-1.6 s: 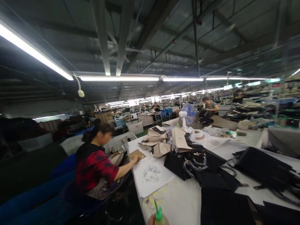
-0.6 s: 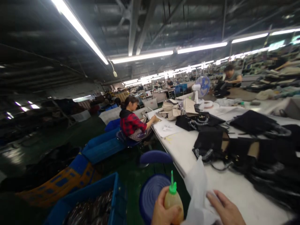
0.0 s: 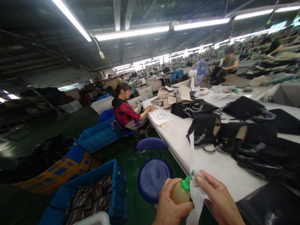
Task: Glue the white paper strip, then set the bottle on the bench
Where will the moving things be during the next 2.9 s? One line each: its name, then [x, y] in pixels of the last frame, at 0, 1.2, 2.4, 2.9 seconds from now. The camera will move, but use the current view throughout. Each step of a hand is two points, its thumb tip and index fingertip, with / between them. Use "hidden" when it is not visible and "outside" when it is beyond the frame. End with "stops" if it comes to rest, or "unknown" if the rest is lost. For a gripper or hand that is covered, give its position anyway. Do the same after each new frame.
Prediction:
glue bottle with green nozzle: [180, 193] [161, 167] [161, 175] [167, 179]
white paper strip: [196, 186] [178, 159] [187, 164] [178, 161]
left hand: [193, 205]/[184, 183] [164, 169]/[163, 158] [159, 177]/[167, 168] [164, 182]/[172, 176]
right hand: [197, 177]/[191, 175] [177, 168]/[182, 166] [190, 160]/[190, 163] [180, 157]/[179, 162]

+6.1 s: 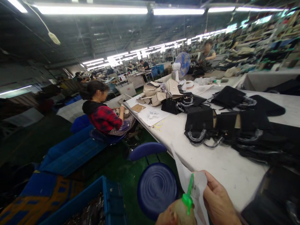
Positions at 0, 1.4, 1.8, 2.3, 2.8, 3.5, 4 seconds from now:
glue bottle with green nozzle: [183, 213] [188, 215] [189, 212] [186, 208] [175, 210] [180, 211] [177, 209]
white paper strip: [194, 186] [196, 184] [194, 182] [194, 176] [202, 177] [188, 177] [193, 178]
left hand: [176, 220]/[188, 210] outside/[188, 202] [182, 206]/[186, 192] [187, 221]/[189, 198] [158, 200]/[178, 199] [165, 208]/[182, 198] [169, 204]/[177, 195]
right hand: [192, 184]/[195, 182] [207, 184]/[208, 190] [203, 179]/[205, 184] [202, 175]/[202, 178] [201, 168]/[203, 173] [193, 177]/[195, 172] [195, 176]/[197, 175]

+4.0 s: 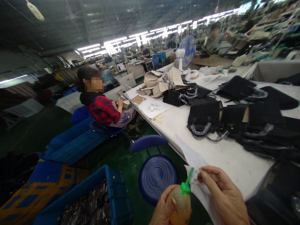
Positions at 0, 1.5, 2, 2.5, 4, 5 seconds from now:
glue bottle with green nozzle: [180, 204] [184, 204] [184, 205] [187, 217] [183, 210] [171, 204]
white paper strip: [198, 175] [206, 180] [206, 184] [213, 168] [200, 184] [195, 189]
left hand: [172, 200]/[180, 190] [185, 212]/[185, 192] [183, 211]/[185, 192] [172, 201]/[188, 207] [173, 197]/[184, 198] [161, 185]/[180, 197]
right hand: [202, 174]/[202, 171] [210, 178]/[209, 185] [210, 178]/[210, 183] [225, 169]/[222, 172] [201, 177]/[203, 187] [196, 173]/[195, 181]

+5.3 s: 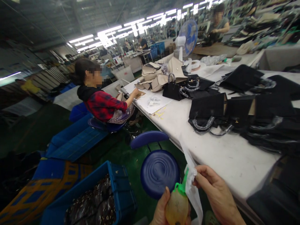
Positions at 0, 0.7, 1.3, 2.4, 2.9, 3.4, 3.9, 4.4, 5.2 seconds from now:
glue bottle with green nozzle: [177, 206] [183, 213] [189, 216] [197, 210] [193, 218] [188, 217] [189, 215] [192, 217] [189, 215]
white paper strip: [192, 178] [201, 182] [205, 186] [223, 187] [231, 168] [214, 203] [217, 205] [217, 201] [207, 199]
left hand: [165, 186]/[187, 204] [174, 197]/[185, 201] [181, 202]/[189, 202] outside/[181, 188] outside/[191, 205] [187, 222]/[188, 200] outside/[185, 203] outside/[191, 207] [188, 218]/[192, 202]
right hand: [195, 173]/[193, 179] [203, 181]/[202, 187] [210, 185]/[210, 190] [230, 186]/[228, 190] [242, 180]/[241, 184] [209, 189]/[206, 187] [216, 191]/[216, 196] [216, 187]/[220, 195] [206, 182]/[203, 182]

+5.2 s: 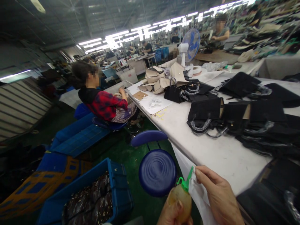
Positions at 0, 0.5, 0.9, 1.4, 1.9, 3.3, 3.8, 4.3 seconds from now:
glue bottle with green nozzle: [180, 202] [182, 204] [185, 205] [178, 205] [166, 199] [158, 170] [166, 153] [174, 137]
white paper strip: [195, 186] [203, 189] [199, 177] [201, 176] [211, 208] hidden hidden hidden
left hand: [179, 203]/[184, 193] [184, 209]/[182, 197] [183, 210]/[186, 200] [170, 199]/[188, 209] [161, 210]/[173, 205] [166, 199]/[169, 193] unknown
right hand: [195, 171]/[193, 172] [200, 174]/[202, 181] [200, 176]/[203, 184] [203, 168]/[203, 175] [192, 199]/[196, 208] unknown

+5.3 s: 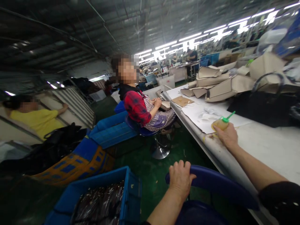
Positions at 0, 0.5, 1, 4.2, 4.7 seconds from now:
blue swivel chair with round ribbed seat: [206, 203] outside outside outside hidden

